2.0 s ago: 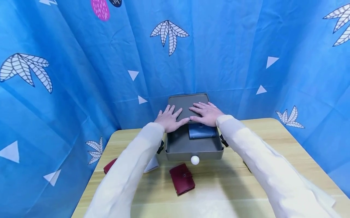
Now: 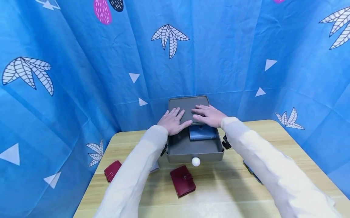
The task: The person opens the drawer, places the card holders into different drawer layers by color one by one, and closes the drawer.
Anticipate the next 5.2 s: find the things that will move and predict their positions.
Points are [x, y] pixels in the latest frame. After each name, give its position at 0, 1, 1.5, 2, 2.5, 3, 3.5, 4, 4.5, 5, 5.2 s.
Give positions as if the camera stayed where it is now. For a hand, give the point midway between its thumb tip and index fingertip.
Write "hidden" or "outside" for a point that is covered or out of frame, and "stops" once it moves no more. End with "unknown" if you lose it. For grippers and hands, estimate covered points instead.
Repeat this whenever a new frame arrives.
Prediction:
blue card holder with snap strap: [253, 173] [253, 173] [253, 173] [253, 173] [253, 173] [253, 173] [256, 165] [253, 164] [245, 165] stops
right hand: [191, 113] [220, 109] [242, 120] [254, 143] [259, 157] [256, 163] [254, 167] [250, 168] [240, 170] [246, 169] [247, 170]

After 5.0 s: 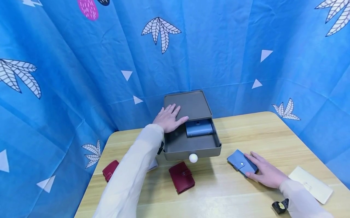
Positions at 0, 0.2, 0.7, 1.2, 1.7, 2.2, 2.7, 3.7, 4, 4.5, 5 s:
blue card holder with snap strap: [242, 163] [242, 163] [241, 163] [240, 162] [241, 161] [240, 162] [239, 161] [244, 150] [244, 145] [244, 134] [232, 125]
right hand: [244, 164] [245, 164] [241, 165] [240, 165] [240, 163] [240, 163] [239, 162] [245, 151] [246, 147] [246, 136] [234, 126]

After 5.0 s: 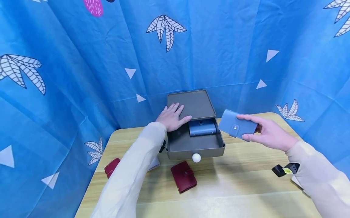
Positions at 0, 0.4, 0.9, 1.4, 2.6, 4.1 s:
blue card holder with snap strap: [238, 125] [227, 124] [213, 126] [204, 131] [194, 140] [189, 143]
right hand: [239, 127] [228, 125] [213, 128] [203, 132] [190, 139] [188, 144]

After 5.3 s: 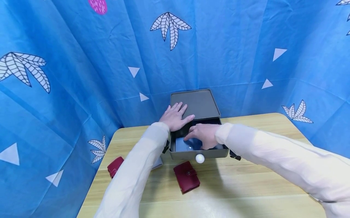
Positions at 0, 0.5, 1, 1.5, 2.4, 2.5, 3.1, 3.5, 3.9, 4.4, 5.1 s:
blue card holder: hidden hidden [205, 128] [205, 128] [205, 128] [205, 128] [205, 128] [205, 128] [205, 128] [205, 125] [205, 121]
blue card holder with snap strap: [190, 144] [189, 144] [189, 144] [189, 144] [189, 144] [189, 144] [189, 144] [189, 144] [190, 143] [189, 140] [189, 130]
gray drawer with white knob: [199, 145] [199, 145] [199, 145] [199, 145] [199, 145] [199, 145] [199, 145] [198, 145] [198, 144] [198, 140] [197, 132]
right hand: [191, 146] [190, 143] [201, 150] [207, 171] [200, 172] [199, 171] [196, 169] [196, 167] [196, 165] [196, 160] [194, 149]

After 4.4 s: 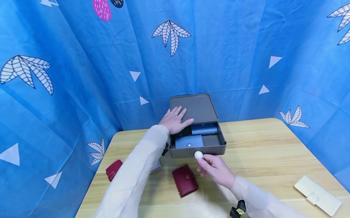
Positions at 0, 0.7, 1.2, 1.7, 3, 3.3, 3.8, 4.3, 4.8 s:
blue card holder with snap strap: [189, 142] [188, 133] [189, 129] hidden hidden hidden hidden hidden hidden
gray drawer with white knob: [197, 143] [196, 134] [196, 131] [196, 130] stops
right hand: [195, 162] [194, 152] [192, 145] [192, 142] [194, 137] [200, 135] [207, 124] [202, 114] [194, 111]

